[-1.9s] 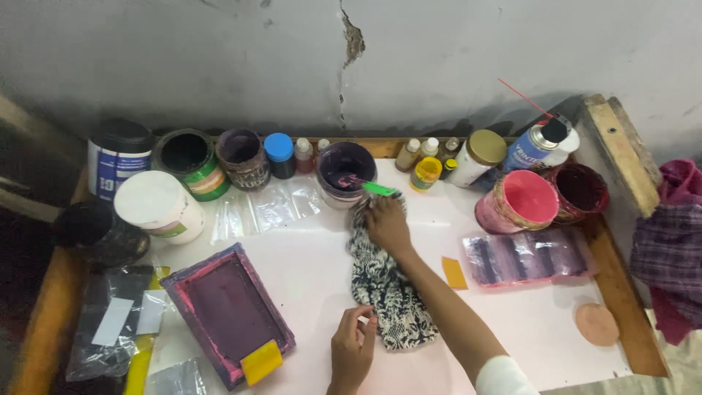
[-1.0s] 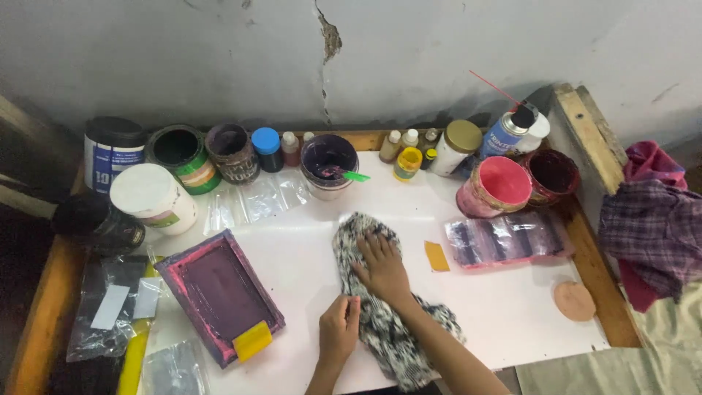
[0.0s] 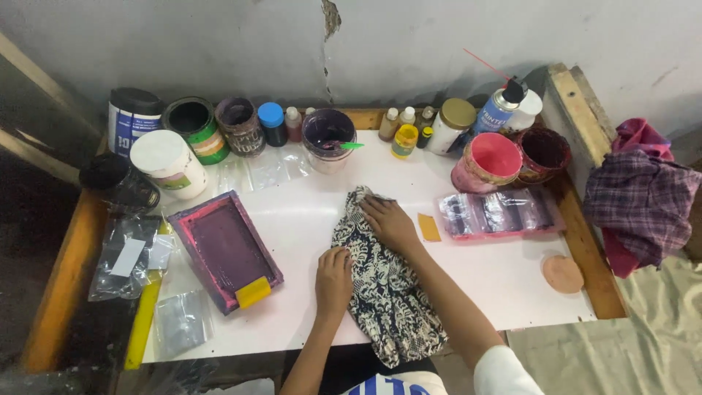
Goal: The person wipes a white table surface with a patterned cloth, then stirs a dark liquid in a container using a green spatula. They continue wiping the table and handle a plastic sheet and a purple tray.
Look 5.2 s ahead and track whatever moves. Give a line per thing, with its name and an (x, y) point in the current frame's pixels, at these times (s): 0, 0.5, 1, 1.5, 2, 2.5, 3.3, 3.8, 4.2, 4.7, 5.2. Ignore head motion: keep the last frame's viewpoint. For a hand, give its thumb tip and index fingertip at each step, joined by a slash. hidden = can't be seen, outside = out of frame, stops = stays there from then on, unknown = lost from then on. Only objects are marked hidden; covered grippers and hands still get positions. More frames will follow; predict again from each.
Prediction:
white tub of dark purple ink: (328, 139) (328, 139) (328, 143) (362, 220) (372, 236) (370, 238) (369, 239) (370, 238) (368, 238) (375, 242) (376, 240)
green-handled spatula: (342, 146) (342, 146) (343, 149) (375, 247) (383, 266) (398, 253) (383, 241) (371, 258) (386, 256) (395, 262) (406, 273)
left hand: (350, 259)/(350, 255) (354, 179)/(305, 162) (351, 159)/(292, 139) (383, 242)/(327, 208) (377, 256)/(341, 219) (384, 262)/(340, 219) (379, 253)/(345, 222) (378, 256)/(346, 223) (378, 260)/(346, 219) (382, 262)/(356, 232) (382, 258)/(358, 232)
right hand: (364, 216)/(357, 202) (346, 239)/(354, 222) (337, 222)/(346, 208) (418, 215)/(408, 200) (378, 302)/(384, 283) (403, 269)/(402, 252) (379, 242)/(372, 234) (381, 274)/(370, 269) (396, 278)/(389, 261) (407, 285)/(400, 270) (414, 287)/(413, 273)

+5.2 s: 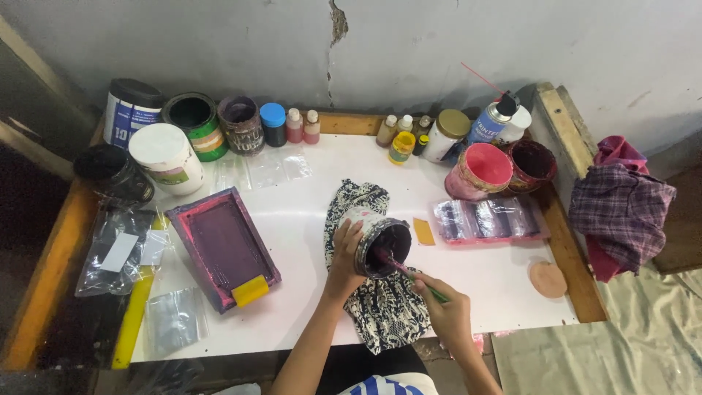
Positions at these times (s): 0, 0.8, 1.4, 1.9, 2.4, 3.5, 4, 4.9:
white tub of dark purple ink: (377, 241) (378, 244) (367, 238) (368, 237) (370, 239) (369, 240) (371, 241) (361, 235)
green-handled spatula: (408, 273) (412, 274) (396, 288) (394, 279) (392, 258) (392, 268) (392, 256) (405, 263)
left hand: (382, 259)/(361, 232) (382, 255)/(362, 236) (378, 240)/(355, 218) (378, 255)/(347, 225) (378, 257)/(344, 225) (379, 259)/(342, 225) (379, 257)/(346, 227) (376, 253)/(331, 218)
right hand: (415, 288)/(414, 274) (424, 284)/(420, 275) (403, 304)/(399, 290) (404, 301)/(397, 282) (402, 281)/(395, 267) (407, 272)/(401, 264) (414, 268)/(407, 261) (438, 285)/(430, 275)

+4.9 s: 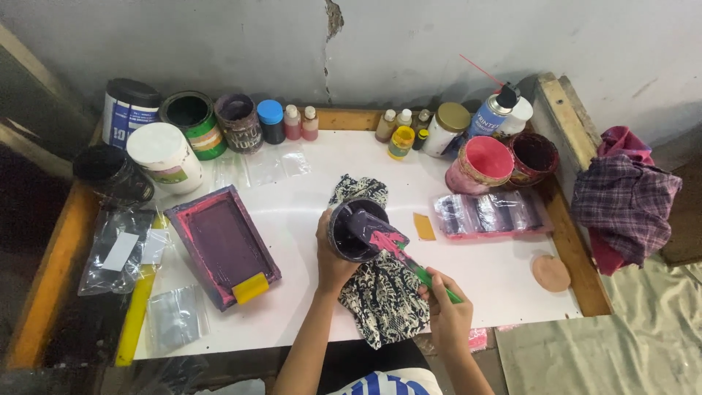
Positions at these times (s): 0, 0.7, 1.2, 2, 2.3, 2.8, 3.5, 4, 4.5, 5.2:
white tub of dark purple ink: (358, 230) (359, 232) (361, 232) (366, 234) (371, 240) (374, 241) (375, 241) (367, 237) stops
green-handled spatula: (403, 258) (403, 262) (407, 265) (401, 277) (404, 252) (413, 259) (408, 252) (397, 259) (398, 253) (382, 236)
left hand: (373, 248)/(327, 214) (373, 249)/(328, 214) (373, 251)/(329, 217) (377, 254)/(337, 220) (378, 258)/(349, 226) (376, 254)/(358, 226) (375, 254)/(354, 229) (375, 255)/(340, 223) (376, 256)/(341, 224) (375, 251)/(339, 219)
right hand: (435, 280)/(427, 270) (429, 293)/(425, 279) (433, 299)/(430, 285) (416, 295)/(411, 282) (426, 279)/(413, 270) (423, 272)/(416, 263) (424, 276)/(412, 262) (403, 282)/(399, 260) (399, 266)/(395, 251) (393, 256)/(381, 249)

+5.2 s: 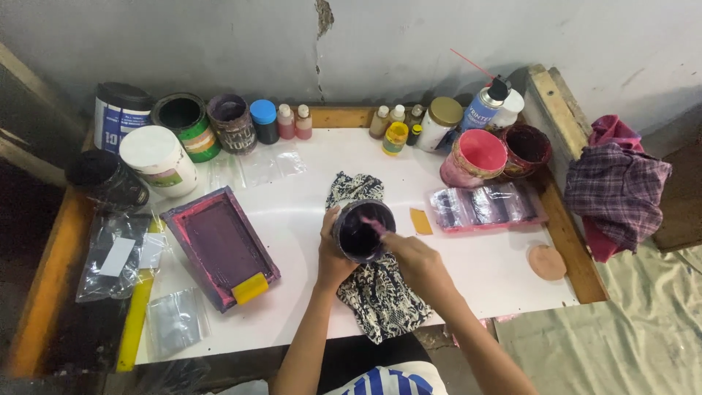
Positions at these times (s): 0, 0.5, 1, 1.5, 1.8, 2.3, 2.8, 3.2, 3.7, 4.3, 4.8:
white tub of dark purple ink: (363, 230) (367, 232) (372, 235) (373, 235) (375, 237) (377, 234) (374, 236) (375, 236) (372, 232) (360, 226) (359, 226)
green-handled spatula: (381, 230) (383, 233) (393, 239) (396, 243) (400, 247) (398, 269) (393, 265) (393, 253) (400, 254) (411, 254) (414, 253)
left hand: (374, 246)/(337, 215) (378, 248)/(342, 218) (378, 250)/(348, 220) (378, 254)/(349, 223) (378, 252)/(352, 224) (385, 252)/(355, 226) (377, 246)/(351, 224) (376, 245)/(352, 226) (378, 247)/(344, 219) (373, 241)/(327, 214) (373, 243)/(327, 214)
right hand: (393, 249)/(381, 243) (405, 253)/(384, 250) (410, 259)/(392, 252) (417, 265)/(397, 256) (419, 268)/(403, 259) (403, 284)/(398, 267) (410, 276)/(404, 267) (414, 270)/(407, 259) (429, 278)/(421, 268) (441, 284)/(437, 270) (441, 286)/(438, 272)

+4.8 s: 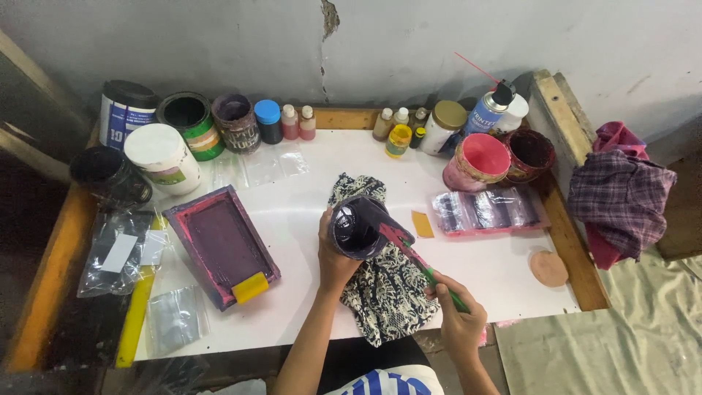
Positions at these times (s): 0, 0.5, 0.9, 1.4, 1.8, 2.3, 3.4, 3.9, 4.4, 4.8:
white tub of dark purple ink: (359, 228) (358, 228) (365, 231) (374, 237) stops
green-handled spatula: (414, 257) (416, 259) (405, 266) (411, 251) (388, 273) (383, 261) (412, 265) (421, 233) (399, 233) (413, 248)
left hand: (372, 245)/(327, 216) (373, 246)/(327, 216) (373, 247)/(331, 218) (379, 254)/(349, 225) (380, 251)/(355, 227) (376, 250)/(341, 221) (376, 244)/(355, 225) (374, 243)/(364, 218) (376, 244)/(354, 216) (374, 244)/(350, 220)
right hand: (439, 290)/(436, 275) (442, 293)/(439, 278) (423, 294)/(421, 279) (419, 277)/(418, 259) (393, 293)/(389, 276) (399, 272)/(393, 262) (434, 275)/(429, 269) (436, 236)/(435, 230) (406, 242)/(397, 234) (431, 251)/(424, 247)

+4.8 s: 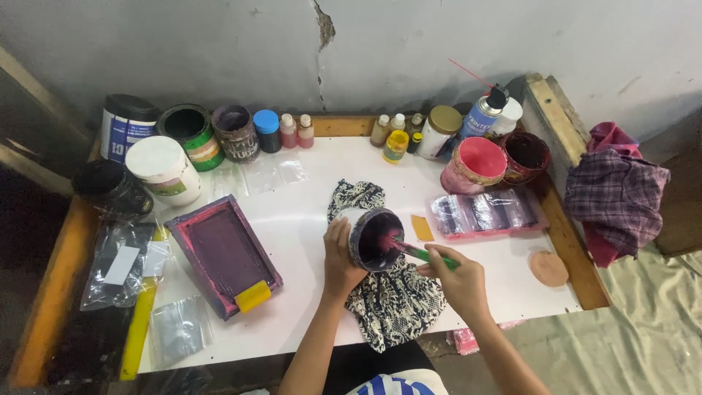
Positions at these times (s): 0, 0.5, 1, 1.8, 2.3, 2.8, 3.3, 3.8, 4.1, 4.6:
white tub of dark purple ink: (374, 238) (374, 238) (369, 236) (377, 242) (378, 243) (381, 244) (378, 242) (365, 234) (359, 231) (348, 228)
green-handled spatula: (414, 251) (409, 234) (379, 257) (406, 262) (412, 262) (407, 267) (395, 277) (388, 261) (399, 257) (396, 244)
left hand: (374, 248)/(350, 225) (379, 247)/(351, 222) (374, 247)/(342, 220) (382, 259)/(353, 230) (383, 258)/(358, 233) (384, 256)/(362, 234) (387, 259)/(360, 234) (376, 250)/(336, 221) (373, 245)/(330, 220) (370, 247)/(322, 218)
right hand: (431, 254)/(424, 250) (414, 236)/(408, 233) (396, 271)/(382, 264) (429, 284)/(417, 265) (435, 283)/(424, 265) (428, 293)/(417, 272) (416, 292)/(408, 284) (414, 287)/(407, 273) (427, 284)/(419, 272) (422, 278)/(417, 260)

